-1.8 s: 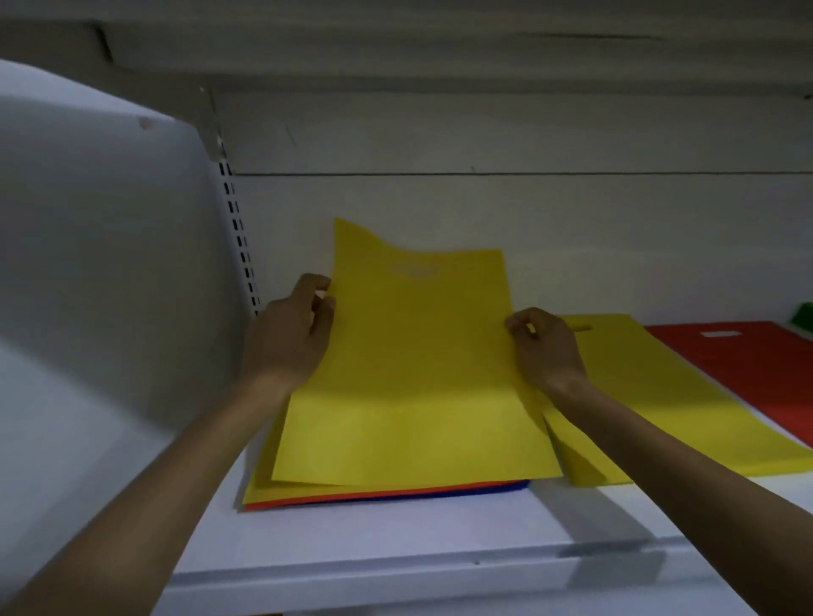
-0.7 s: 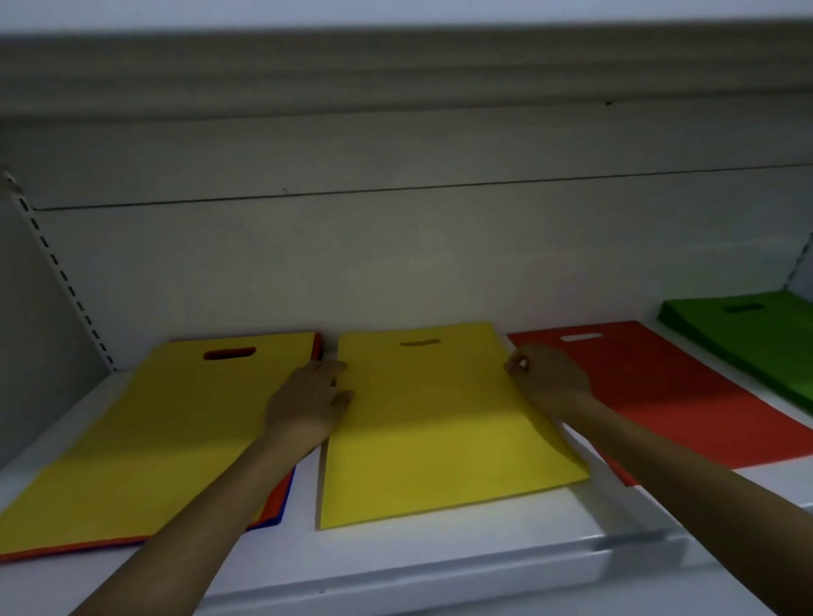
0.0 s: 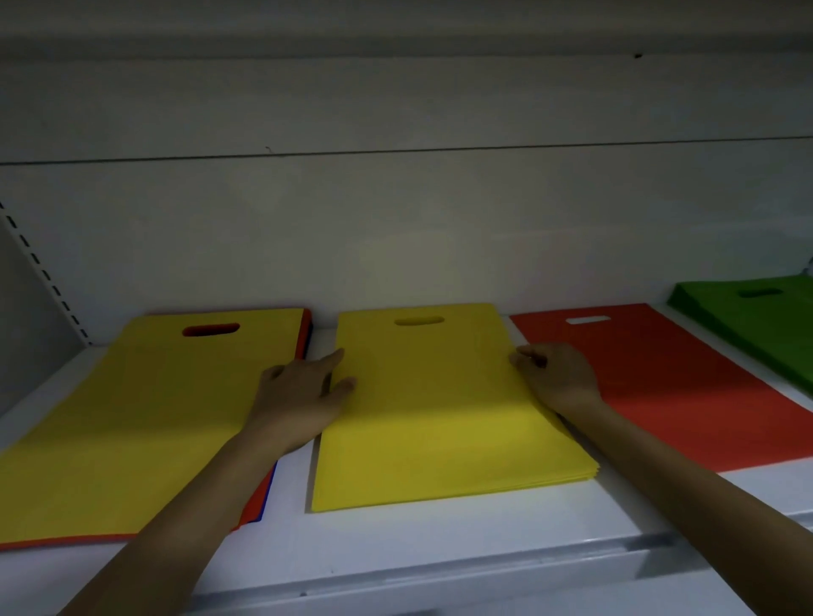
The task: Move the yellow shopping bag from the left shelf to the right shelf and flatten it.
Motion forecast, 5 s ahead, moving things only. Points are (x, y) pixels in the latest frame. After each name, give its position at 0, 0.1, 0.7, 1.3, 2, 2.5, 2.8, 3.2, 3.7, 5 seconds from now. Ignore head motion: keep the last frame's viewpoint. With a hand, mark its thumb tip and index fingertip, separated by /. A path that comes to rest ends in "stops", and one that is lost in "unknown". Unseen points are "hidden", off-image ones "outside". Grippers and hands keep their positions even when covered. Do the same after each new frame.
yellow shopping bag: (159, 417) (159, 417) (159, 417) (159, 417) (159, 417) (159, 417) (154, 416) (147, 403) (119, 373) (413, 365)
left hand: (349, 376)/(343, 343) (351, 389)/(346, 350) (364, 394)/(353, 358) (361, 379)/(344, 344) (113, 378)/(125, 349) (107, 386)/(101, 387) (85, 390)/(100, 377) (72, 377)/(73, 387) (23, 333)/(28, 337) (327, 380)/(320, 312)
right hand: (513, 351)/(515, 345) (506, 351)/(513, 347) (500, 358)/(509, 348) (495, 334)/(506, 322) (273, 348)/(295, 346) (249, 372)/(299, 376) (250, 372)/(294, 380) (245, 374)/(274, 347) (265, 331)/(268, 352) (505, 310)/(506, 311)

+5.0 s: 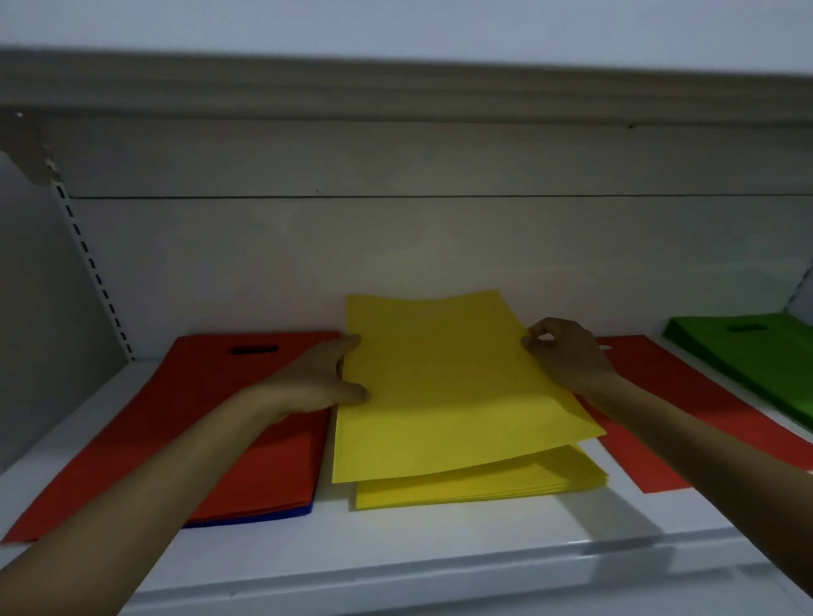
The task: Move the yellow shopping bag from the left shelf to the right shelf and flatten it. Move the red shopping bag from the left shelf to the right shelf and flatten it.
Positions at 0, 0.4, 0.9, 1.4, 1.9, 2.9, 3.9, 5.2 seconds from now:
yellow shopping bag: (445, 381) (456, 407) stops
red shopping bag: (203, 419) (203, 419) (203, 419) (203, 419) (203, 419) (230, 421) (227, 390) (629, 408)
left hand: (367, 394)/(358, 334) (378, 421)/(365, 365) (391, 364)/(388, 376) (394, 374)/(383, 376) (300, 382)/(291, 366) (154, 402)/(152, 407) (103, 365)/(97, 381) (573, 370)/(556, 373)
right hand: (522, 336)/(521, 337) (519, 375)/(527, 367) (519, 369)/(525, 359) (511, 379)/(518, 358) (428, 369)/(428, 348) (287, 401)/(331, 393) (303, 366)/(322, 372) (709, 356)/(720, 365)

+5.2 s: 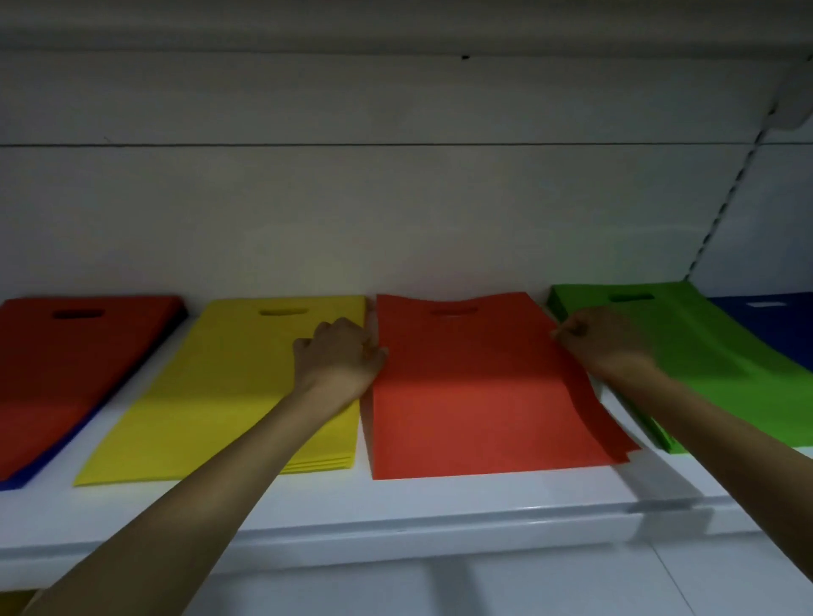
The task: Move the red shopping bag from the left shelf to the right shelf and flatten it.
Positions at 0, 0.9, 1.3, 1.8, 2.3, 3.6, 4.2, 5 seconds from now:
red shopping bag: (476, 381) (477, 384) (474, 384) (485, 358) stops
red shopping bag: (51, 375) (51, 375) (51, 375) (51, 375) (51, 375) (108, 381) (76, 354) (417, 355)
left hand: (383, 341)/(373, 344) (422, 349)/(398, 330) (418, 369)/(393, 369) (379, 335)/(364, 318) (86, 346)/(87, 325) outside outside (291, 314)/(281, 311)
right hand: (550, 328)/(559, 338) (544, 342)/(560, 330) (538, 372)/(569, 381) (490, 327)/(500, 314) (232, 314)/(251, 297) (75, 357)/(120, 355) (94, 329)/(96, 342) (476, 303)/(475, 316)

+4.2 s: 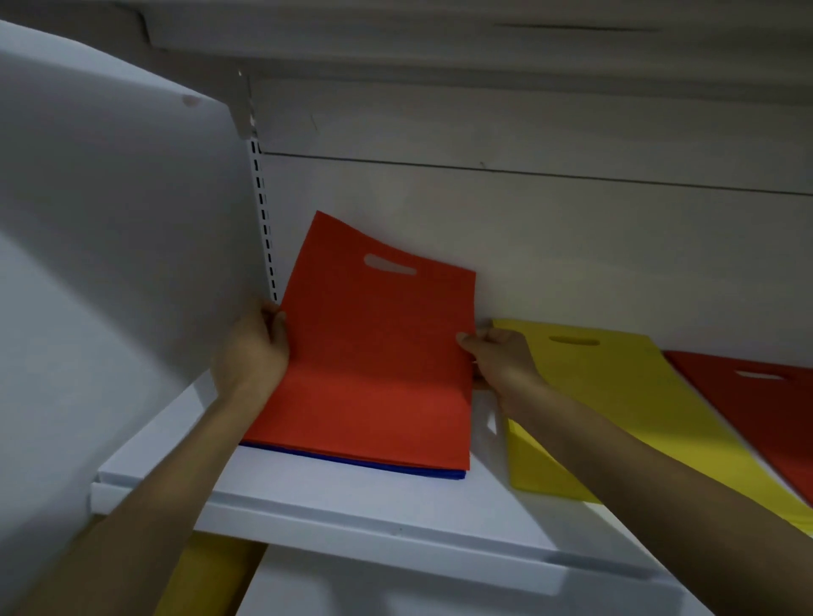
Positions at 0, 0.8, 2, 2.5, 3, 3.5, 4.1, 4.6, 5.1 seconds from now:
red shopping bag: (371, 349) (733, 411) (779, 451) (769, 449) (764, 418) stops
left hand: (281, 311)/(279, 315) (685, 352)/(678, 348) (805, 416)/(728, 397) (765, 423)/(723, 416) (771, 375)/(729, 374) (592, 342)/(546, 342) (297, 342)/(295, 339) (305, 349)/(285, 357) (301, 350)/(287, 339)
right hand: (454, 334)/(457, 346) outside outside outside outside (688, 347)/(687, 328) (435, 350)/(455, 323) (432, 361)/(456, 352) (427, 358)/(436, 354)

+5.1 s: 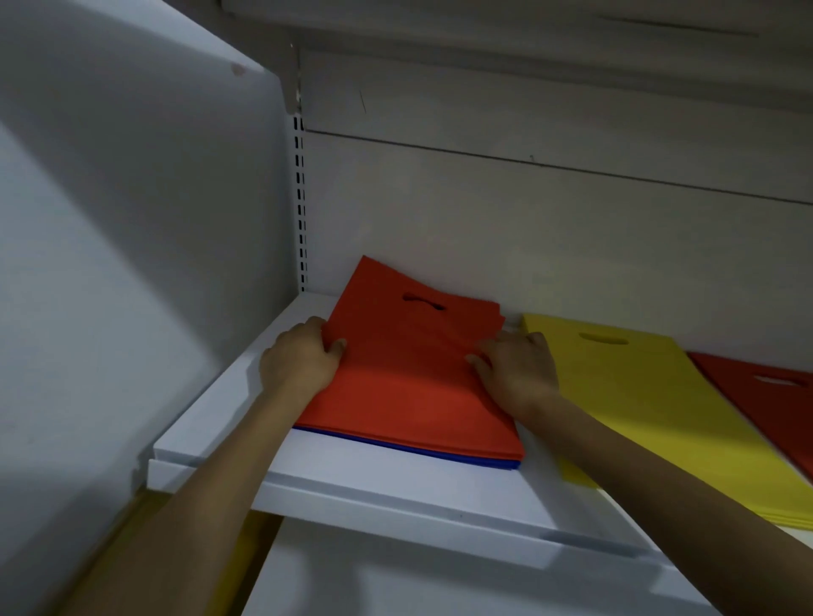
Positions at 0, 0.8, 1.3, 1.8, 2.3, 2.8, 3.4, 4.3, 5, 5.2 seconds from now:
red shopping bag: (409, 366) (446, 312) (662, 358) outside (803, 453) (791, 452) outside (780, 418) stops
left hand: (341, 334)/(325, 323) (356, 276)/(348, 283) (580, 301)/(567, 312) (806, 400)/(794, 408) (795, 417)/(755, 388) (812, 426)/(755, 401) outside (743, 382)/(714, 328) (383, 326)/(361, 313) (361, 333)/(342, 318)
right hand: (469, 349)/(475, 346) (547, 294)/(536, 304) (801, 335)/(787, 342) outside outside outside outside (805, 378)/(801, 340) (488, 342)/(502, 322) (466, 340)/(496, 324)

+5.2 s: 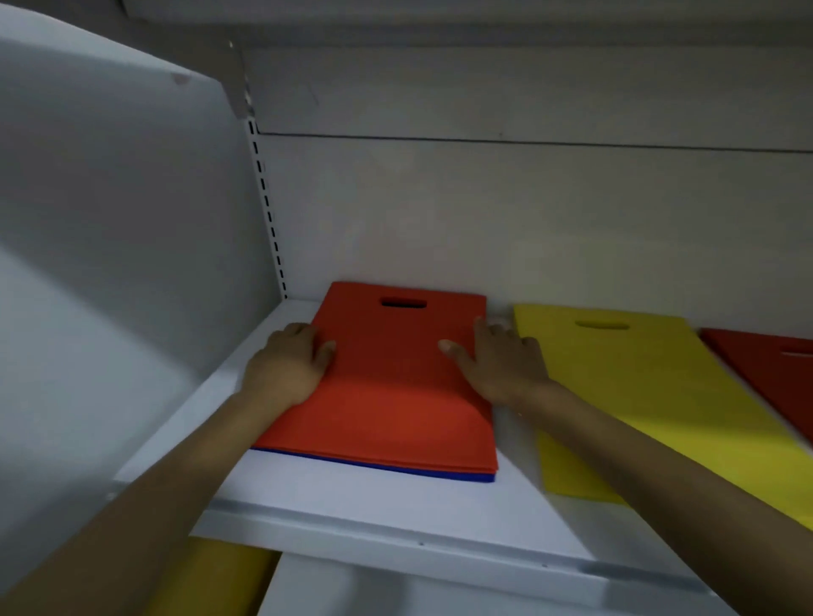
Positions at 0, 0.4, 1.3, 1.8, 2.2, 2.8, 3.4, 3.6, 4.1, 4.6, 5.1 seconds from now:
red shopping bag: (391, 373) (393, 371) (388, 344) (531, 320) (777, 405) outside outside outside outside stops
left hand: (335, 341)/(318, 326) (332, 339)/(310, 343) (299, 314)/(290, 292) (433, 271)/(443, 268) (711, 322)/(722, 327) outside outside/(784, 381) outside/(773, 374) (778, 326)/(733, 299) (483, 314)/(462, 286) (340, 333)/(319, 317)
right hand: (443, 340)/(479, 319) (440, 355)/(479, 340) (470, 324)/(476, 318) (645, 290)/(651, 291) outside outside outside outside outside (623, 324)/(626, 291) (432, 352)/(462, 312)

